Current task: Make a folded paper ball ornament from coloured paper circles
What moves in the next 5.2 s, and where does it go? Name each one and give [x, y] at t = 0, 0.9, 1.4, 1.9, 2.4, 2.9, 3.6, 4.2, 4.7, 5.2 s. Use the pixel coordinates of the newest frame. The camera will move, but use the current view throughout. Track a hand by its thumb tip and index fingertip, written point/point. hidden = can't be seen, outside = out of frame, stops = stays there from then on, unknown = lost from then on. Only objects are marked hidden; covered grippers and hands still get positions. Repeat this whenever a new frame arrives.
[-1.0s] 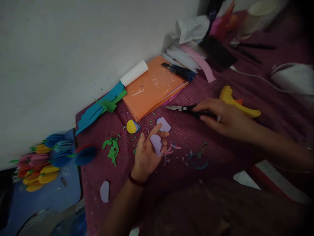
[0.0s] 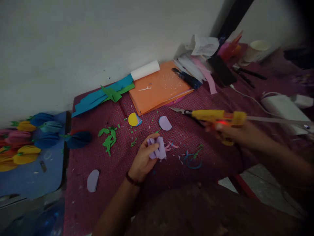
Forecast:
yellow hot glue gun: [215, 117] [188, 122] [180, 117] [187, 121] [184, 120] [225, 110] [229, 114] stops
bunch of folded lavender paper circles: [155, 149] hidden hidden hidden hidden [147, 126] [145, 128] hidden hidden hidden
folded lavender paper circle: hidden hidden hidden hidden hidden [159, 126] [172, 118] [172, 128] [166, 122] [166, 122]
left hand: [159, 145]/[158, 137] [157, 131]/[162, 123] [159, 133]/[162, 129] [159, 133]/[163, 130] [158, 132]/[163, 130] [158, 123]/[154, 115] [156, 122]/[156, 116] [167, 135]/[170, 125] [160, 129]/[165, 128] [161, 127]/[165, 126]

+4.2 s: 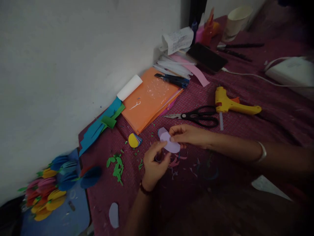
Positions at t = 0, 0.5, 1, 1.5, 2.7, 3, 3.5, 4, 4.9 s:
folded lavender paper circle: [171, 144] [164, 135] [166, 135] [166, 134] [166, 133] [166, 133] [165, 133] [163, 136] [154, 142]
left hand: [169, 152]/[167, 142] [161, 146]/[165, 144] [162, 143]/[166, 140] [162, 142]/[165, 139] [163, 142]/[166, 139] [163, 142]/[166, 139] [163, 142]/[166, 141] [151, 139]/[153, 135] [125, 142]/[148, 129]
right hand: [169, 140]/[171, 139] [174, 128]/[173, 130] [174, 129]/[172, 132] [175, 130]/[174, 133] [174, 134]/[170, 137] [174, 135]/[170, 137] [173, 134]/[167, 134] [166, 135]/[157, 126] [162, 144]/[161, 144]

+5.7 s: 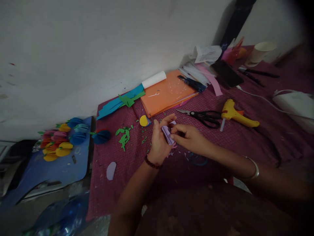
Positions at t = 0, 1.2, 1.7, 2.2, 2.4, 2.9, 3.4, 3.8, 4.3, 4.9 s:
yellow hot glue gun: [235, 114] [231, 111] [232, 108] [232, 108] [232, 108] [232, 108] [233, 113] [232, 111] [215, 110] [190, 110]
bunch of folded lavender paper circles: [167, 135] hidden hidden [152, 139] [158, 136] [158, 136] [158, 136] hidden hidden hidden
folded lavender paper circle: hidden [160, 123] [157, 120] [161, 127] [169, 126] [166, 129] [164, 120] [165, 126] [164, 126] [181, 138]
left hand: [155, 119]/[174, 117] [154, 127]/[159, 121] [157, 121]/[158, 118] [161, 126]/[162, 128] [170, 127]/[172, 126] [166, 129]/[167, 131] [164, 121]/[165, 122] [163, 129]/[164, 124] [160, 130]/[163, 125] [175, 139]/[176, 140]
right hand: [171, 137]/[175, 140] [232, 120]/[230, 103] unknown

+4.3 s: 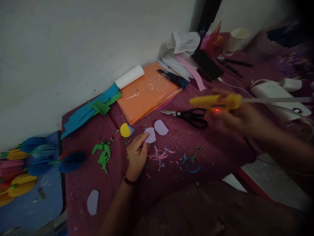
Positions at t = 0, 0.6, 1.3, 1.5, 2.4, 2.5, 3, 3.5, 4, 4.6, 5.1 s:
yellow hot glue gun: [201, 111] [177, 117] [184, 127] [175, 123] [179, 121] [175, 123] [212, 108] [218, 107] [221, 109] stops
folded lavender paper circle: [150, 135] [169, 145] [165, 144] [165, 144] [165, 142] [165, 144] [159, 140] [158, 136] [164, 136] [164, 125] [164, 125]
left hand: [146, 141]/[149, 134] [164, 149]/[165, 150] [161, 147]/[162, 147] [162, 148]/[162, 148] [161, 146]/[162, 148] [161, 146]/[161, 148] [153, 143]/[158, 141] [150, 146]/[156, 135] [154, 147]/[160, 143] [156, 134]/[161, 132] [157, 135]/[162, 130]

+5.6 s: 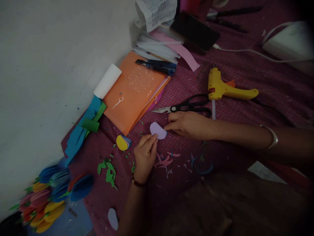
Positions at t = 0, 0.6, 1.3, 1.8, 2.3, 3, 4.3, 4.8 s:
bunch of folded lavender paper circles: hidden hidden hidden [140, 159] [146, 183] [158, 161] [165, 165] [164, 162]
left hand: [156, 141]/[159, 135] [157, 141]/[160, 136] [158, 140]/[161, 137] [113, 147]/[139, 132] [106, 187]/[141, 164] [161, 164]/[159, 162] [151, 159]/[161, 155] [166, 161]/[162, 155]
right hand: [172, 130]/[166, 132] [172, 130]/[165, 132] [172, 130]/[162, 131] [167, 143]/[162, 141] [155, 189]/[161, 180] [164, 164]/[169, 161] [164, 169]/[170, 160] [165, 156]/[172, 153]

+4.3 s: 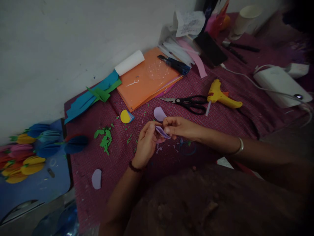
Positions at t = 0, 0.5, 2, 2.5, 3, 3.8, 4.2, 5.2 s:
yellow hot glue gun: [220, 96] [220, 96] [232, 83] [174, 104] [177, 110] [204, 93] [212, 91] [217, 94]
folded lavender paper circle: hidden [163, 123] [165, 129] [168, 132] [168, 133] [167, 130] [159, 126] [160, 114]
left hand: [154, 124]/[161, 126] [164, 130]/[160, 127] [160, 128]/[163, 130] [161, 134]/[162, 133] [162, 135]/[162, 134] [158, 130]/[162, 127] [150, 127]/[159, 123] [152, 120]/[156, 117]
right hand: [163, 130]/[166, 131] [165, 124]/[170, 126] [221, 95]/[222, 78] [177, 111]/[169, 106] [179, 117]/[171, 114] [203, 103]/[196, 91] [213, 100]/[213, 85] [172, 114]/[165, 113]

